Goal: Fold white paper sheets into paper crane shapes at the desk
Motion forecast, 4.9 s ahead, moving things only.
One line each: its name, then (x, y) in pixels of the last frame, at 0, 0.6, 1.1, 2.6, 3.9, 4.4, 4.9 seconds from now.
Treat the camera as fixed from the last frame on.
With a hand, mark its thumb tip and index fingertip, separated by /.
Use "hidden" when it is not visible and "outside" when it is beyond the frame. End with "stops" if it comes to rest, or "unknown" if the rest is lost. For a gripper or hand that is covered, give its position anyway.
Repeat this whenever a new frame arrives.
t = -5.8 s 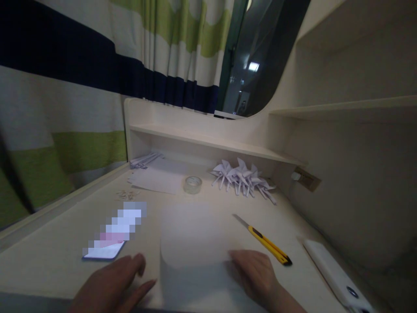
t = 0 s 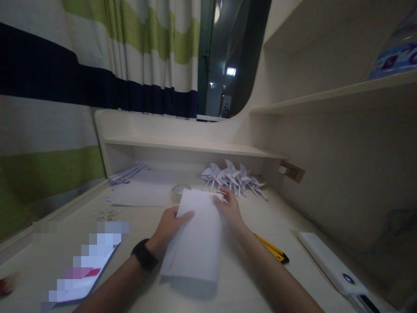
white paper sheet: (194, 237) (195, 238) (200, 240) (205, 244) (196, 258) stops
left hand: (196, 211)/(193, 214) (183, 202)/(176, 189) (183, 203)/(181, 196) (185, 203)/(182, 198) (183, 217)/(182, 214) stops
right hand: (214, 197)/(218, 191) (198, 215)/(208, 201) (202, 210)/(210, 199) (209, 205)/(214, 196) (189, 249)/(183, 234) stops

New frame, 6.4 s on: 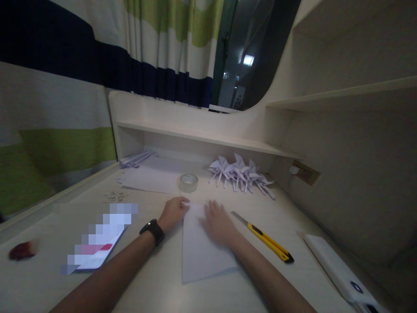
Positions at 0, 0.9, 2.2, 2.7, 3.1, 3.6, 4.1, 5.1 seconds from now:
white paper sheet: (204, 242) (204, 242) (206, 241) (209, 241) (209, 241) (205, 234) (204, 227) (213, 241)
left hand: (187, 207)/(189, 203) (189, 206)/(189, 203) (193, 199)/(194, 195) (194, 199)/(194, 196) (194, 200)/(194, 196) (190, 196)/(190, 192) (187, 194)/(186, 191) (184, 187)/(195, 199)
right hand: (200, 221)/(205, 208) (201, 220)/(210, 207) (218, 198)/(216, 201) (224, 195)/(217, 204) (226, 195)/(218, 202) (221, 198)/(219, 207) (217, 203)/(218, 211) (218, 209)/(221, 219)

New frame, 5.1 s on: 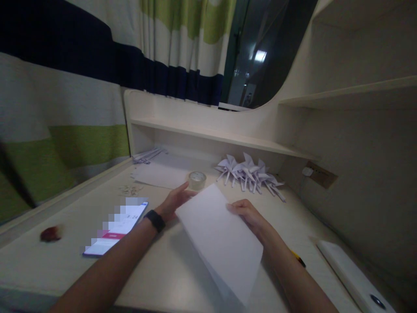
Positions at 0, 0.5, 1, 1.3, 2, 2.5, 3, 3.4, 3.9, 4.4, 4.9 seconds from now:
white paper sheet: (222, 239) (209, 258) (209, 255) (209, 252) (212, 250) (211, 268) (223, 257) (226, 244) (221, 263) (211, 255) (209, 247)
left hand: (193, 184)/(203, 197) (206, 208)/(195, 216) (205, 208)/(194, 216) (204, 205)/(194, 212) (205, 210)/(205, 211) (211, 227)/(205, 233) (202, 221)/(196, 226) (198, 202)/(195, 209) (213, 222)/(205, 230) (207, 216)/(199, 221) (202, 213)/(195, 218)
right hand: (227, 208)/(230, 218) (214, 225)/(223, 233) unknown

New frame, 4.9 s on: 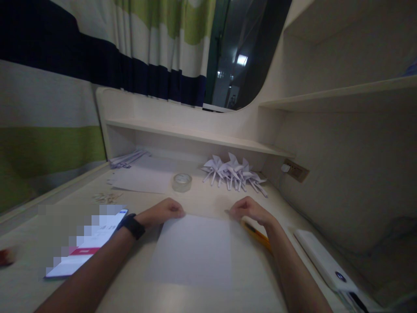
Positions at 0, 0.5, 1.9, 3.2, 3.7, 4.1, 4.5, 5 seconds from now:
white paper sheet: (194, 249) (192, 255) (202, 216) (195, 236) (194, 240) (195, 249) (184, 258) (185, 246)
left hand: (187, 215)/(179, 221) (187, 215)/(183, 221) (184, 193)/(186, 200) (163, 250)/(172, 249) (189, 267)/(200, 241) (188, 266)/(196, 247) (202, 247)/(214, 233) (209, 227)/(214, 216)
right hand: (231, 215)/(229, 219) (215, 218)/(216, 223) (227, 198)/(226, 201) (231, 236)/(230, 245) (213, 274)/(202, 245) (223, 244)/(215, 231) (222, 229)/(223, 233) (219, 216)/(222, 218)

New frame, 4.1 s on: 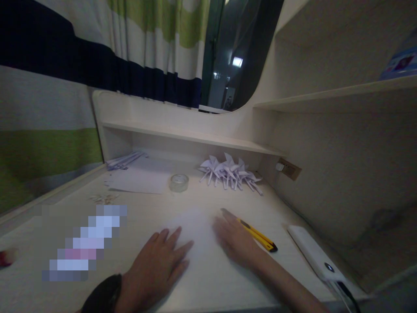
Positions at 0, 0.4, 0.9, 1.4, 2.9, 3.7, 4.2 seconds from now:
white paper sheet: (192, 246) (181, 256) (183, 244) (186, 246) (186, 240) (177, 237) (177, 239)
yellow utility knife: (251, 231) (251, 231) (251, 231) (251, 231) (251, 231) (247, 219) (248, 245)
left hand: (185, 262)/(193, 244) (199, 244)/(211, 230) (205, 225)/(210, 214) (203, 219)/(207, 210) (198, 213)/(199, 204) (208, 243)/(211, 224) (212, 252)/(216, 233)
right hand: (219, 241)/(212, 228) (218, 227)/(220, 231) (215, 214)/(218, 217) (210, 209)/(212, 210) (226, 285)/(230, 285) (251, 227)/(251, 222) (259, 260)/(246, 242)

